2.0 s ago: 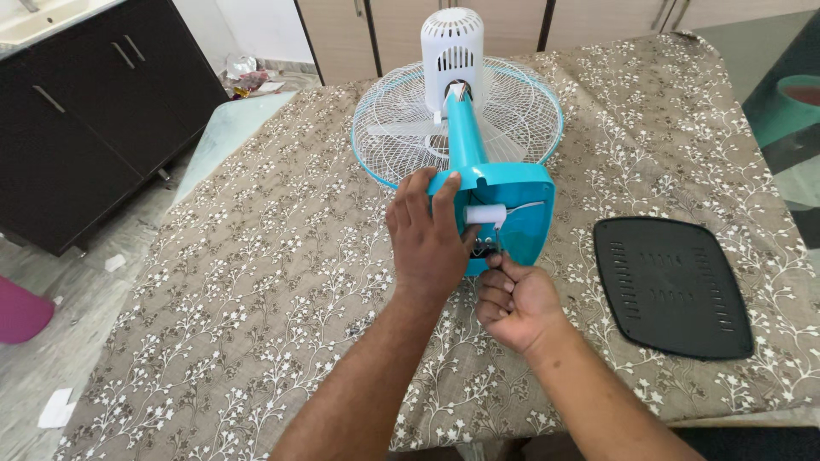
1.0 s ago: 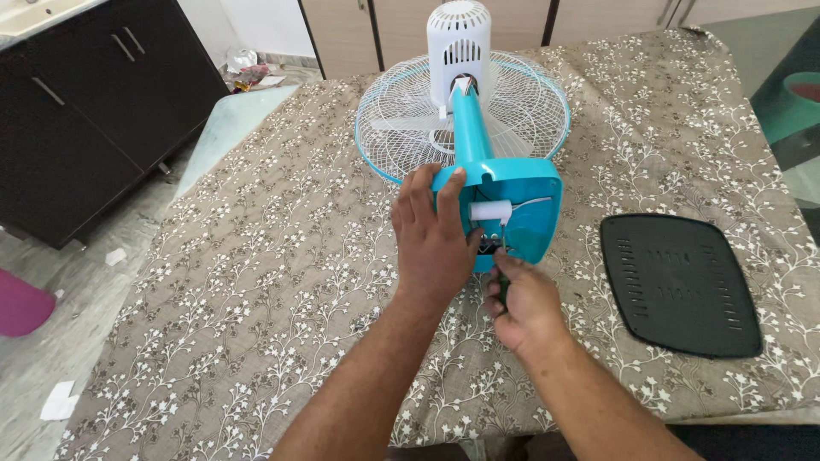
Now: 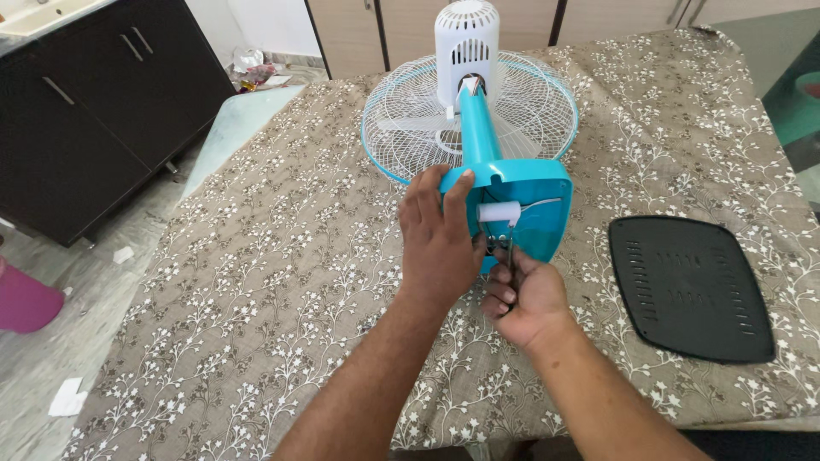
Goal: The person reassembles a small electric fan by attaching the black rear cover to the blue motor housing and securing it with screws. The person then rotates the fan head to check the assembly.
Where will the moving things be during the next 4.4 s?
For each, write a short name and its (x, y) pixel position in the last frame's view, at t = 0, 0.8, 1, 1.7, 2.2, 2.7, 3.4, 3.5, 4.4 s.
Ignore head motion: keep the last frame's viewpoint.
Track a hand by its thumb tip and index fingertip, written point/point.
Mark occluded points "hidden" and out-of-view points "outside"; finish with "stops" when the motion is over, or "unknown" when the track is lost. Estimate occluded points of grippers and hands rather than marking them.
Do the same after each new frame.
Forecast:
green screwdriver: (512, 270) (509, 268) (508, 266) (508, 265) (511, 268) (512, 293) (498, 298) (501, 298) (373, 307)
left hand: (477, 232)/(466, 172) (475, 226)/(465, 172) (473, 228)/(465, 172) (493, 216)/(464, 171) (491, 218)/(462, 171) (478, 226)/(465, 168) (477, 224)/(462, 167) (475, 231)/(451, 183) (356, 324)/(360, 322)
right hand: (518, 250)/(503, 256) (509, 251)/(502, 255) (508, 245)/(501, 251) (511, 244)/(503, 252) (517, 243)/(510, 250) (509, 270)/(502, 282) (495, 298)/(496, 316) (498, 307)/(495, 315) (470, 343)/(477, 328)

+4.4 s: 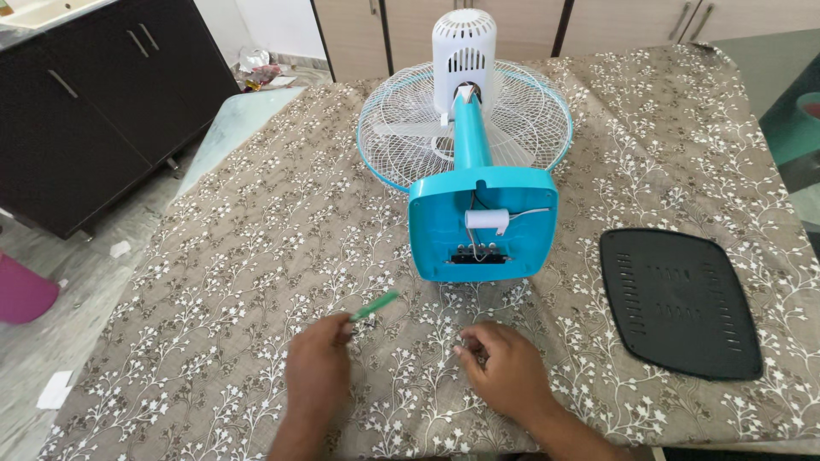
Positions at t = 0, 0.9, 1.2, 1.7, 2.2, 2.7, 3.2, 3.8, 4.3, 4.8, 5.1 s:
black plastic base cover: (679, 301) (679, 301) (685, 300) (680, 316) (665, 313) (680, 321) (680, 320) (703, 328) (692, 320) stops
green screwdriver: (364, 311) (304, 313) stops
left hand: (346, 328)/(351, 326) (385, 340)/(375, 325) (499, 368)/(493, 341) (518, 391)/(511, 360) (517, 390)/(509, 359) (515, 388)/(505, 359) (513, 389)/(505, 362) (516, 391)/(507, 365) (513, 388)/(506, 362) (469, 350)/(470, 342) (437, 351)/(438, 350)
right hand: (459, 351)/(467, 336) (562, 319)/(569, 306) (617, 351)/(639, 328) (626, 347)/(648, 365) (671, 343)/(744, 324) (618, 337)/(626, 327) (624, 343)/(633, 344) (635, 349)/(650, 338) (574, 310)/(581, 306) (478, 347)/(475, 350) (462, 357)/(471, 365)

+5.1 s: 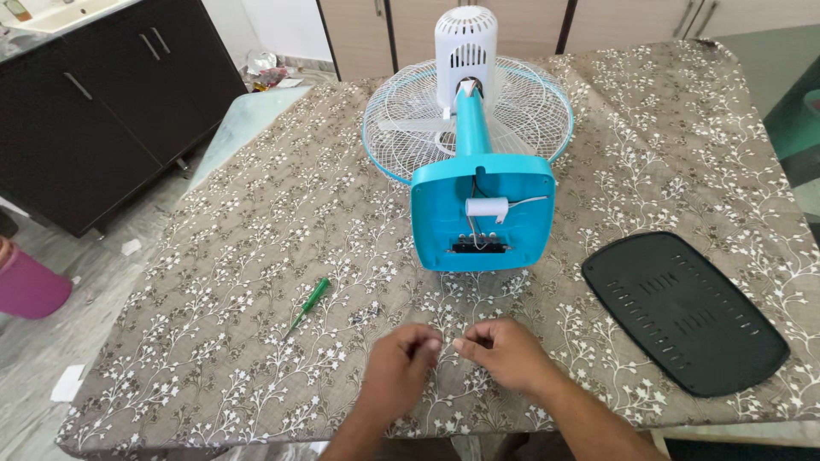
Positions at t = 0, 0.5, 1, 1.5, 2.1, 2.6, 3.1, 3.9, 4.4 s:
black plastic base cover: (683, 310) (683, 310) (680, 310) (685, 316) (572, 358) (481, 263) (478, 252) (477, 219) (478, 221)
left hand: (433, 340)/(435, 339) (397, 301)/(399, 282) (523, 315)/(530, 301) (522, 329)/(510, 303) (482, 329)/(483, 316) (425, 315)/(431, 316) (416, 285)/(414, 278) (423, 254)/(416, 257) (430, 256)/(421, 249)
right hand: (458, 347)/(467, 355) (492, 325)/(500, 322) (583, 287)/(587, 282) (596, 293)/(604, 292) (529, 348)/(551, 332) (539, 294)/(589, 263) (536, 277)/(552, 246) (523, 248)/(545, 242) (519, 256)/(524, 245)

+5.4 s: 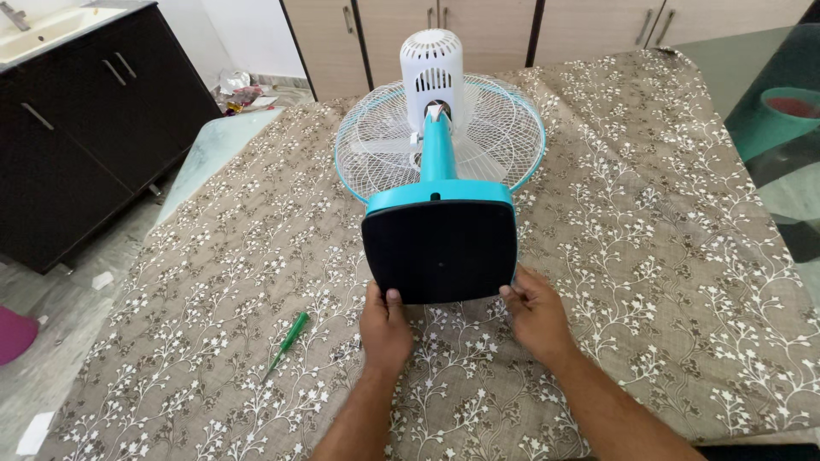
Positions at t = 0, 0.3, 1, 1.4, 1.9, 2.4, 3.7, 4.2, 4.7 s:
black plastic base cover: (439, 254) (431, 259) (431, 259) (457, 261) (452, 263) (452, 259) (459, 261) (449, 262) (448, 262)
left hand: (392, 285)/(398, 280) (381, 287)/(391, 279) (375, 284)/(382, 275) (413, 293)/(383, 265) (381, 245)/(374, 213) (376, 235)/(383, 207) (402, 261)/(406, 236) (409, 279)/(396, 249) (408, 277)/(395, 253)
right hand: (500, 289)/(497, 255) (499, 303)/(497, 272) (506, 302)/(512, 266) (499, 304)/(507, 259) (528, 238)/(516, 204) (517, 215)/(512, 201) (492, 268)/(507, 233) (485, 295)/(502, 258) (485, 293)/(495, 267)

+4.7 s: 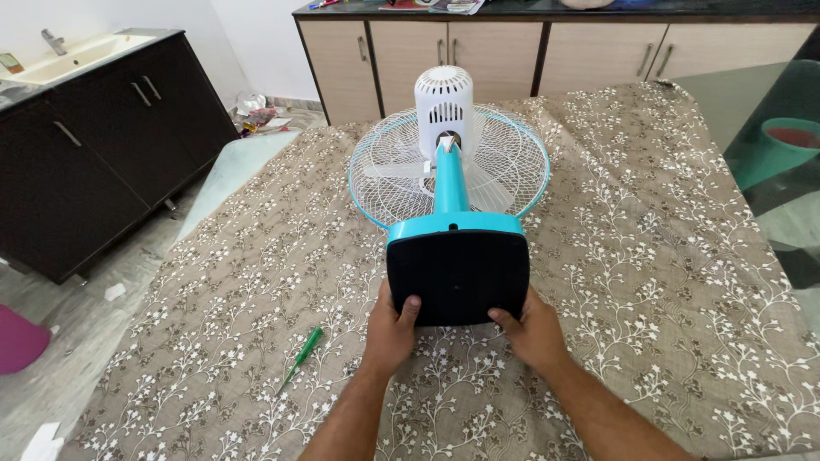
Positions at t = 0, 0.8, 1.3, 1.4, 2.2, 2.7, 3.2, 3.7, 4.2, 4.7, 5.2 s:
left hand: (419, 293)/(407, 270) (432, 234)/(413, 217) (437, 291)/(417, 266) (440, 312)/(414, 282) (442, 317)/(408, 296) (431, 313)/(406, 299) (424, 266)/(403, 244) (447, 241)/(411, 207) (455, 244)/(417, 215) (428, 317)/(411, 294) (421, 320)/(410, 298)
right hand: (492, 309)/(502, 284) (474, 234)/(490, 216) (480, 295)/(508, 252) (481, 317)/(505, 278) (478, 316)/(513, 287) (499, 309)/(515, 301) (507, 264)/(516, 250) (496, 238)/(518, 199) (477, 236)/(501, 208) (489, 315)/(505, 297) (488, 313)/(517, 283)

